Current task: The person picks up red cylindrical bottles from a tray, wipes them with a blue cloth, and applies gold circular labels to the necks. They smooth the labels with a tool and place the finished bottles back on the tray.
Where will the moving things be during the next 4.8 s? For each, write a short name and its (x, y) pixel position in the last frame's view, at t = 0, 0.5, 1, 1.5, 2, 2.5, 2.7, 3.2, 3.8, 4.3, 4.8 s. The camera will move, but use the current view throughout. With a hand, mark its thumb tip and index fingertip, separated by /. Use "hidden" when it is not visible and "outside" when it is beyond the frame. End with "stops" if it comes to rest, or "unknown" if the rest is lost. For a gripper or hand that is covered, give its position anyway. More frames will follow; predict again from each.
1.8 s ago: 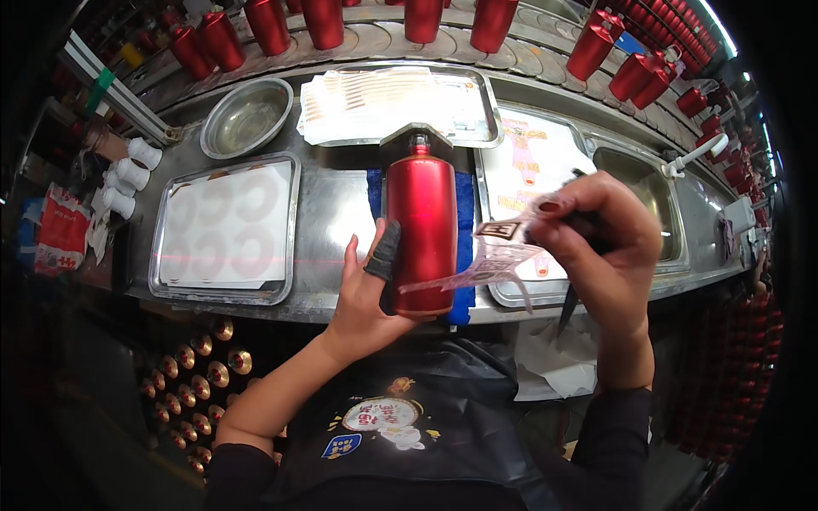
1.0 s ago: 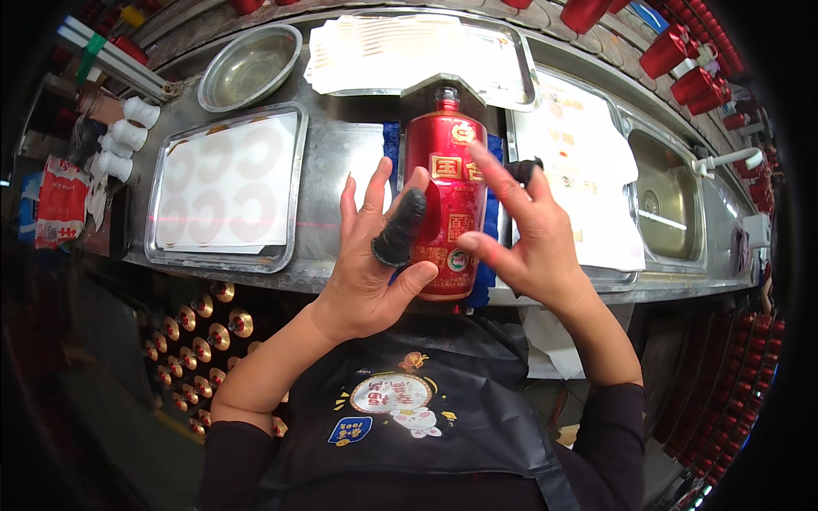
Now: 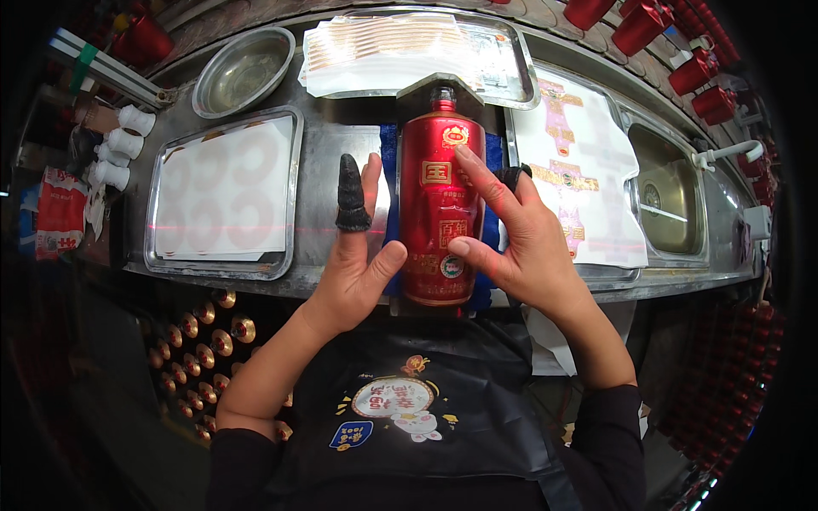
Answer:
left hand: (408, 252)/(365, 166) (411, 261)/(381, 179) (420, 279)/(388, 189) (424, 280)/(389, 184) (425, 269)/(392, 174) (425, 276)/(398, 178) (427, 276)/(398, 180) (424, 267)/(392, 173) (425, 266)/(401, 175) (436, 286)/(402, 179) (436, 288)/(395, 182)
right hand: (452, 254)/(463, 156) (449, 262)/(460, 159) (450, 270)/(461, 171) (451, 251)/(460, 160) (466, 275)/(473, 191) (468, 275)/(476, 188) (466, 278)/(476, 191) (472, 269)/(472, 196) (460, 274)/(464, 194) stops

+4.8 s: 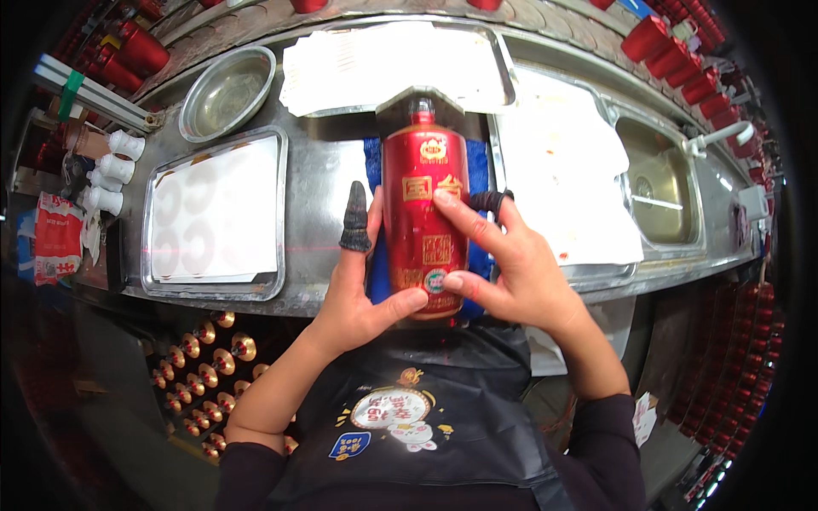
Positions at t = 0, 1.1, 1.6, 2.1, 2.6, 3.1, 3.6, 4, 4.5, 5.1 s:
gold lettering decal: (435, 222) (432, 222) (439, 227) (439, 224) (436, 223) (434, 223) (434, 223) (433, 224) (405, 223) (404, 220)
dark flat scraper: hidden (532, 254) (447, 172) (483, 197) (504, 134) (450, 342) (453, 325) (478, 127) (506, 280) (483, 277)
left hand: (425, 296)/(378, 193) (425, 303)/(379, 196) (433, 311)/(376, 199) (439, 293)/(372, 188) (423, 214)/(377, 159) (356, 270)/(326, 215) (384, 311)/(356, 219) (449, 319)/(407, 220) (436, 321)/(390, 215) (433, 306)/(400, 216)
right hand: (452, 287)/(447, 200) (527, 188)/(518, 150) (449, 171)/(444, 132) (455, 186)/(464, 148) (471, 159)/(485, 128) (446, 342)/(429, 346) (455, 338)/(453, 335) (459, 155)/(476, 138) (490, 287)/(512, 279) (466, 269)/(489, 257)

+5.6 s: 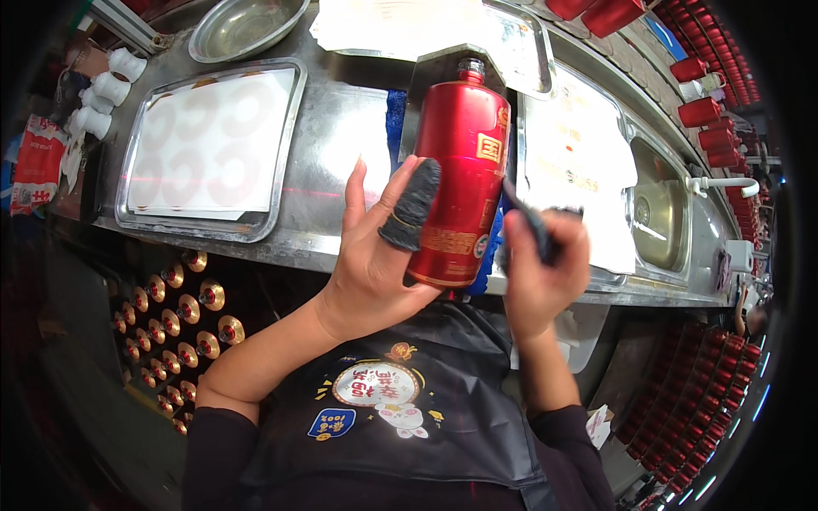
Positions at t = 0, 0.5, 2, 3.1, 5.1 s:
red bottle with gold shoulder: (460, 179) (457, 178) (455, 170) (453, 174) (274, 382)
gold lettering decal: (487, 187) (493, 190) (486, 184) (424, 182) hidden
dark flat scraper: (529, 224) (470, 269) (492, 251) (527, 244) hidden
left hand: (447, 272)/(441, 185) (448, 266)/(434, 181) (451, 287)/(433, 176) (434, 285)/(412, 178) (280, 380)/(271, 383)
right hand: (508, 215)/(535, 214) (458, 280)/(463, 274) (491, 210)/(502, 199) (518, 232)/(531, 235) (381, 219)/(330, 133)

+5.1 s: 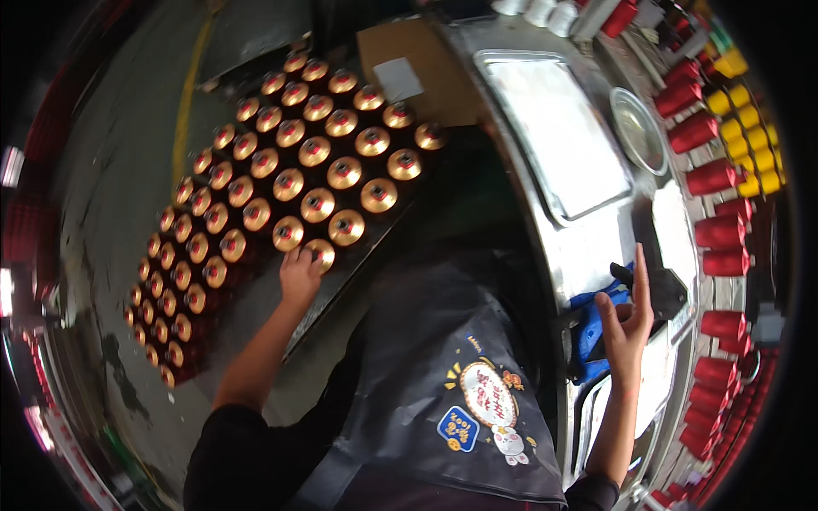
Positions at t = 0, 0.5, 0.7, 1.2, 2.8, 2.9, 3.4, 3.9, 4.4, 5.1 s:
red bottle with gold shoulder: (318, 257) (304, 243) hidden hidden hidden hidden hidden hidden hidden hidden
plain red bottle: hidden (742, 140) (742, 140) (725, 132) (668, 269) (668, 267) (674, 251) stops
white cover sheet: (556, 132) (556, 132) (556, 132) (556, 132) (556, 132) (556, 132) (563, 133) (566, 142) (564, 145) (543, 95)
left hand: (318, 262)/(311, 253) (317, 225)/(310, 230) (488, 150)/(491, 135) (749, 141)/(732, 99) (601, 211)/(606, 192) (596, 211)/(603, 194) (597, 223)/(601, 219) (600, 227)/(608, 222) (579, 128)/(578, 112) (568, 91)/(563, 79)
right hand: (601, 296)/(640, 245) (587, 325)/(635, 279) (601, 353)/(646, 318) (614, 370)/(635, 362) (650, 289)/(684, 253) (649, 289)/(683, 253) (664, 313)/(692, 286) (669, 320)/(692, 294) (675, 316)/(698, 294) (669, 313)/(691, 290)

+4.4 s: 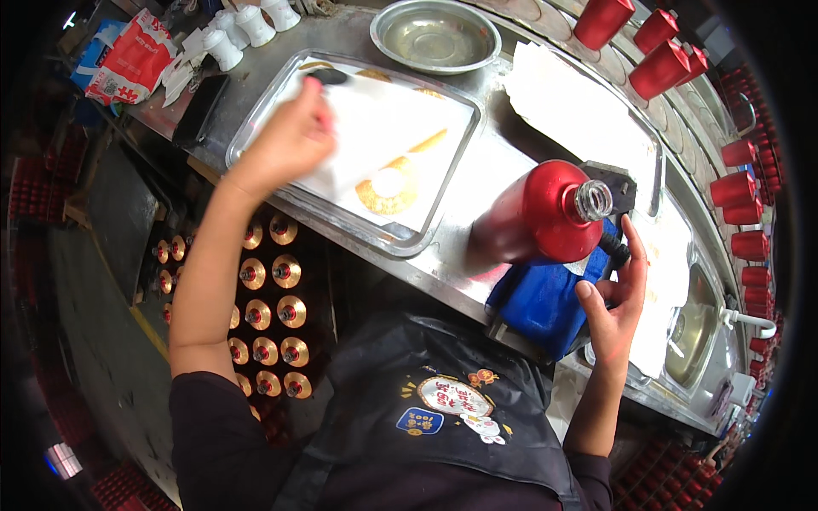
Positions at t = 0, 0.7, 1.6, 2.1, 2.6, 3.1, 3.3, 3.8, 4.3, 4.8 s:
dark flat scraper: hidden hidden (629, 394) (624, 364) (616, 330) (597, 331) (566, 337) (450, 347) (572, 295) hidden
plain red bottle: (538, 217) (538, 217) (538, 217) (538, 217) (538, 217) (538, 217) (538, 217) (538, 217) (538, 217) (516, 199)
white cover sheet: (371, 128) (331, 87) (676, 349) (571, 400) hidden hidden hidden hidden hidden hidden
gold C-shaped label: hidden (336, 109) (336, 109) (336, 109) (336, 109) (304, 94) (306, 105) (423, 286) (547, 218) (540, 219)
left hand: (325, 134)/(314, 120) (313, 89)/(300, 83) (644, 334)/(692, 293) (306, 106)/(306, 101) (308, 117)/(282, 103) (286, 100)/(271, 95) (295, 102)/(281, 97) (397, 265)/(376, 215) (498, 218)/(482, 179) (510, 227)/(505, 149)
right hand: (581, 283)/(627, 220) (581, 269)/(617, 212) (665, 372)/(671, 364) (616, 419)/(614, 417) (645, 296)/(671, 275) (617, 295)/(638, 268) (549, 319)/(559, 290) (444, 291)/(438, 261) (569, 223)/(581, 173) (545, 227)/(593, 162)

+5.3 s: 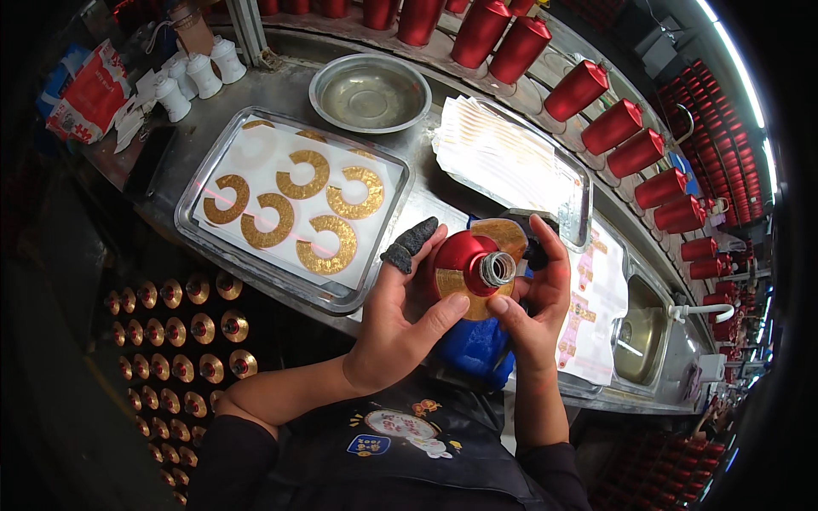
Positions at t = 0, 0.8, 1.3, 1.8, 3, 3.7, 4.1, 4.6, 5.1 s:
plain red bottle: (468, 275) (458, 271) (457, 274) (457, 273) (459, 273) (454, 273) (454, 273) (454, 273) (444, 286)
gold C-shaped label: (486, 291) (477, 291) (477, 294) (473, 294) (474, 291) (473, 293) (472, 283) (473, 292) (462, 304)
left hand: (461, 303)/(438, 234) (458, 299)/(437, 223) (457, 299)/(436, 222) (461, 305)/(436, 224) (469, 306)/(436, 231) (443, 315)/(430, 252) (458, 337)/(440, 302) (474, 322)/(450, 255) (453, 332)/(439, 232)
right hand: (493, 296)/(533, 218) (499, 287)/(522, 215) (497, 288)/(524, 213) (489, 293)/(519, 214) (493, 297)/(522, 211) (482, 290)/(519, 210) (487, 273)/(516, 207) (481, 262)/(493, 200) (490, 279)/(504, 209)

